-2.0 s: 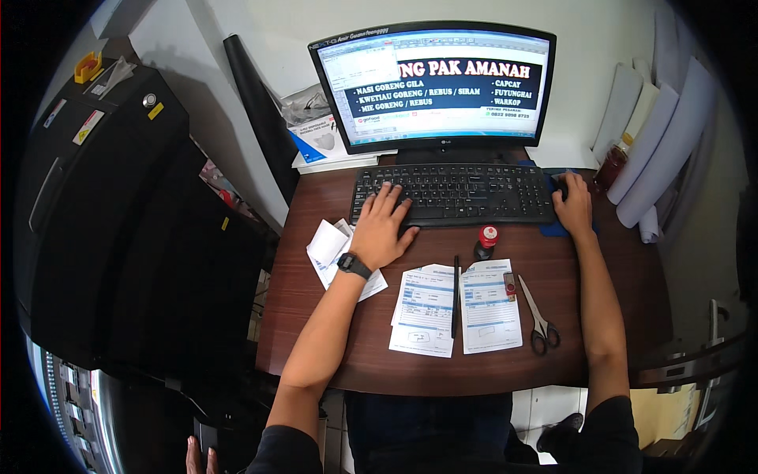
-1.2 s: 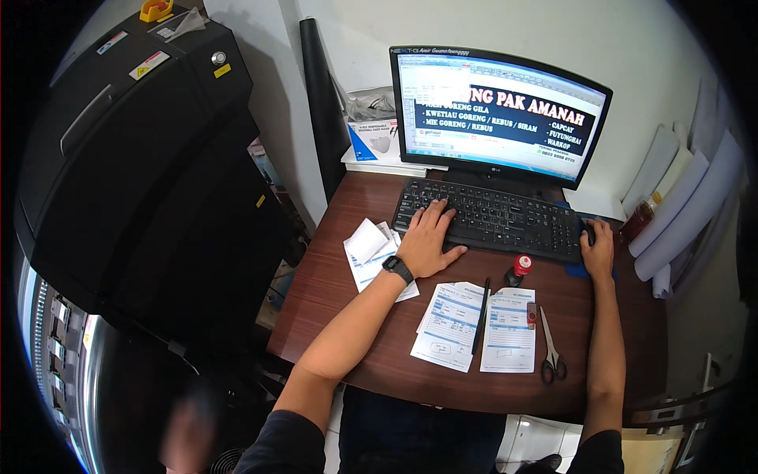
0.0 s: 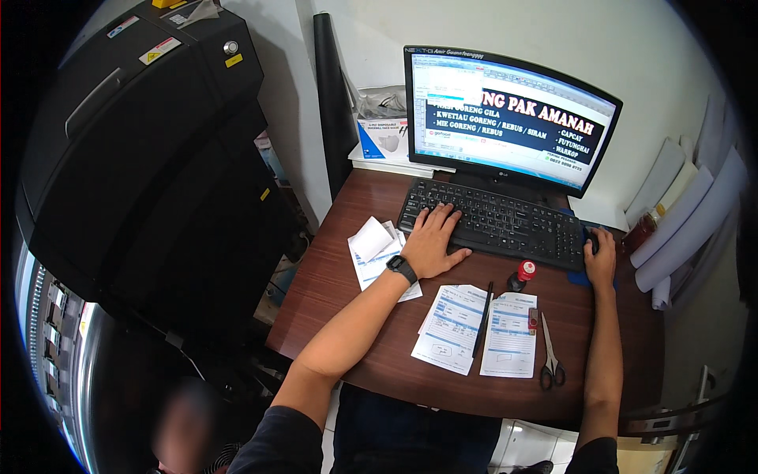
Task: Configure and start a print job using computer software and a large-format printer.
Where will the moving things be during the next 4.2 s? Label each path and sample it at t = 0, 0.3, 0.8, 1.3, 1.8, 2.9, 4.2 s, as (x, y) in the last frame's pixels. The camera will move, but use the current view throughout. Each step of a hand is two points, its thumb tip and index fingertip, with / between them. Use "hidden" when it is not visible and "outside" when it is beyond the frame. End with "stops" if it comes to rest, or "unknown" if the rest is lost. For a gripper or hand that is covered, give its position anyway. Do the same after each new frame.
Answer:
right hand: (591, 242)/(595, 229) (591, 241)/(595, 229) (591, 242)/(595, 228) (591, 241)/(595, 229) (591, 242)/(595, 229) (536, 205)/(547, 217) (581, 271)/(580, 286)

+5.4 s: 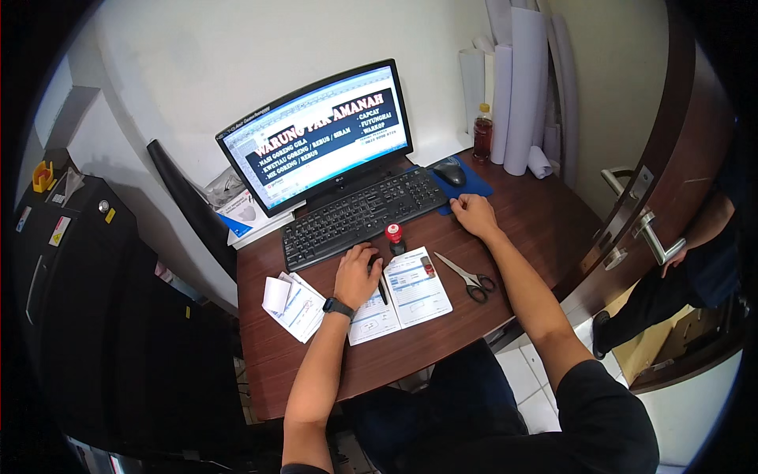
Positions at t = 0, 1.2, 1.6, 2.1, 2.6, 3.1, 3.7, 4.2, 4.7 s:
black pen: (380, 286) (379, 285) (381, 292) (369, 289) (365, 281) (373, 292) (372, 293) (364, 292) (364, 294)
white and blue receipt form: (417, 288) (417, 288) (417, 288) (417, 288) (417, 288) (422, 288) (414, 286) (398, 283) (396, 282)
left hand: (379, 261)/(375, 251) (366, 250)/(360, 240) (382, 265)/(370, 257) (366, 263)/(365, 256) (355, 264)/(358, 256) (380, 278)/(364, 248) (381, 282)/(364, 249) (371, 273)/(368, 256) (368, 272)/(369, 257)

